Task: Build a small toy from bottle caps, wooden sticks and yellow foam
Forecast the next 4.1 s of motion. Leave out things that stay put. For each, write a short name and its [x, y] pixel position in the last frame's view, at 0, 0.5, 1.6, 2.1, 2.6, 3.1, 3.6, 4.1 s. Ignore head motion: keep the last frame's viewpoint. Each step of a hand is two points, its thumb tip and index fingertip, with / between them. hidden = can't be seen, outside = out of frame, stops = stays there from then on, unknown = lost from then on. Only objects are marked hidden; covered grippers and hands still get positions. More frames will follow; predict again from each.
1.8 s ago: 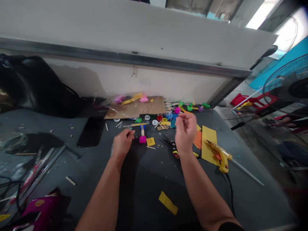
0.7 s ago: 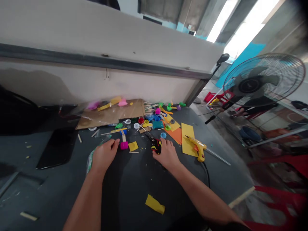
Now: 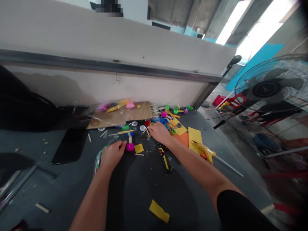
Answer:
longer wooden stick: [144, 131] [144, 131] [144, 131] [135, 136] [148, 144] [149, 144] stops
left hand: [125, 143]/[122, 150] [125, 141]/[122, 150] [122, 141]/[122, 145] [122, 142]/[123, 144] [145, 146]/[147, 152] [153, 154]/[151, 159] [152, 152]/[153, 156] [152, 154]/[151, 159]
right hand: [150, 129]/[150, 131] [150, 127]/[149, 127] [147, 128]/[146, 129] [141, 134]/[139, 133] [149, 143]/[149, 146] [149, 147]/[151, 139] [152, 144]/[152, 144] [150, 146]/[149, 146]

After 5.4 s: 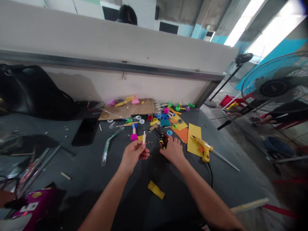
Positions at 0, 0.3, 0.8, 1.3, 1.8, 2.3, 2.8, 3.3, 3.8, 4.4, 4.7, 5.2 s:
black and yellow snips: [163, 141] [168, 150] [160, 160] [157, 159] [162, 156] [164, 139] stops
short wooden stick: [143, 140] [140, 143] [141, 141] [139, 144] [136, 139] [138, 139] [125, 136] [127, 136] [126, 135] [126, 135] [134, 138] [142, 144]
longer wooden stick: [145, 137] [142, 142] [143, 139] [140, 141] [138, 142] [140, 142] [128, 128] [127, 129] [127, 129] [126, 127] [129, 134] [146, 148]
left hand: [147, 144]/[145, 146] [143, 148]/[142, 149] [141, 145]/[139, 149] [138, 143]/[137, 148] [135, 143]/[135, 146] [140, 144]/[140, 145] [128, 139]/[129, 141] [129, 140]/[131, 142] [129, 139]/[131, 142] [129, 139]/[130, 141] [136, 142]/[136, 142] [142, 146]/[143, 144]
right hand: [162, 149]/[169, 138] [168, 159]/[163, 151] [161, 169]/[157, 163] [159, 167]/[155, 163] [160, 161]/[159, 154] [145, 141]/[145, 140] [134, 128]/[132, 130] [133, 131]/[130, 130] [133, 132]/[132, 130] [134, 130]/[134, 130] [137, 134]/[138, 134] [143, 142]/[143, 142]

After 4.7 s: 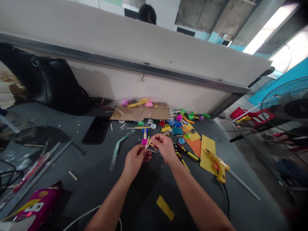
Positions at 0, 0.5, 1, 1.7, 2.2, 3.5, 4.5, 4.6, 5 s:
black and yellow snips: [178, 149] [178, 149] [178, 149] [174, 178] [170, 179] [169, 181] stops
short wooden stick: [147, 143] [155, 151] [153, 151] [155, 152] [157, 154] [158, 157] [160, 158] stops
longer wooden stick: [150, 142] [173, 163] stops
left hand: [149, 149]/[148, 148] [155, 154]/[155, 151] [154, 154]/[152, 155] [155, 154]/[154, 154] [155, 157]/[154, 159] [156, 158]/[157, 165] [158, 160]/[158, 165] [158, 160]/[158, 165] [159, 162]/[158, 168]
right hand: [152, 140]/[152, 139] [157, 150]/[156, 149] [169, 155]/[172, 145] [179, 193]/[173, 176] [172, 191]/[168, 179] [170, 193]/[163, 179] [170, 197]/[165, 186] unknown

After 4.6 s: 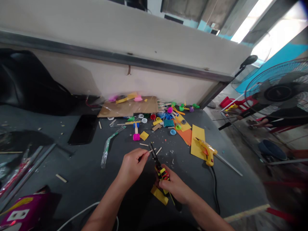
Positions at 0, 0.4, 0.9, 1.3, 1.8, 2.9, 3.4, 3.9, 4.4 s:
black and yellow snips: [161, 172] [162, 172] [162, 171] [163, 172] [163, 171] [161, 170] [163, 172] [171, 151] [173, 140]
short wooden stick: [151, 151] [152, 152] [152, 153] [153, 153] [154, 152] [153, 153] [154, 154] [149, 149] [128, 142]
left hand: [148, 153]/[149, 157] [149, 154]/[150, 160] [150, 155]/[149, 162] [151, 155]/[151, 162] [152, 154]/[152, 160] [151, 154]/[151, 158] [152, 154]/[154, 158] [149, 149]/[150, 152] [131, 141]/[129, 141]

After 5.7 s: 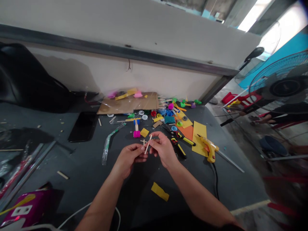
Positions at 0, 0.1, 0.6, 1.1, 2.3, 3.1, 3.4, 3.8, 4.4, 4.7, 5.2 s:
black and yellow snips: [175, 137] [175, 137] [175, 137] [175, 137] [175, 137] [175, 137] [175, 137] [175, 137] [175, 137] [175, 137] [165, 167]
longer wooden stick: [148, 144] [148, 144] [149, 145] [151, 143] [148, 144] [151, 142] [151, 141] [152, 144] [146, 142] [143, 140] [149, 143]
left hand: [147, 147]/[146, 149] [147, 148]/[146, 150] [149, 150]/[148, 153] [150, 151]/[150, 154] [149, 151]/[149, 155] [149, 153]/[151, 155] [149, 150]/[149, 157] [149, 152]/[152, 153] [147, 148]/[148, 151] [145, 147]/[146, 147] [142, 151]/[148, 148]
right hand: [149, 140]/[151, 136] [149, 140]/[151, 136] [148, 142]/[151, 138] [150, 141]/[154, 137] [146, 144]/[146, 144] [148, 143]/[149, 144] [149, 144]/[148, 145] [150, 144]/[149, 146] [167, 145]/[173, 132] [177, 145]/[180, 135] [166, 178]/[161, 163]

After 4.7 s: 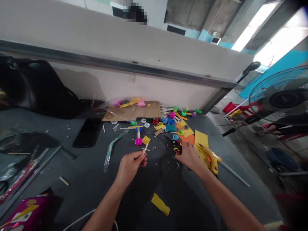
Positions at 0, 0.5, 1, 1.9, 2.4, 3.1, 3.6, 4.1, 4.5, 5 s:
black and yellow snips: [177, 146] [167, 177] [162, 174] [162, 174] [162, 174] [163, 175] [163, 174] [163, 173] [163, 174] [163, 177]
longer wooden stick: [146, 148] [151, 151] [153, 154] [155, 154] [155, 155] [156, 155] [156, 155] [156, 155] [156, 156] [158, 157]
left hand: [147, 155]/[147, 156] [144, 159]/[149, 157] [144, 161]/[150, 157] [146, 161]/[150, 158] [147, 158]/[149, 158] [149, 160]/[152, 158] [148, 159]/[151, 159] [147, 160]/[152, 158] [148, 161]/[152, 158] [149, 162]/[153, 160]
right hand: [179, 154]/[182, 144] [168, 189]/[163, 173] [162, 185]/[156, 174] [162, 187]/[156, 173] [163, 188]/[157, 176] [160, 189]/[155, 173] [161, 189]/[157, 175] [162, 190]/[157, 174] [162, 191]/[158, 177] [161, 192]/[157, 176]

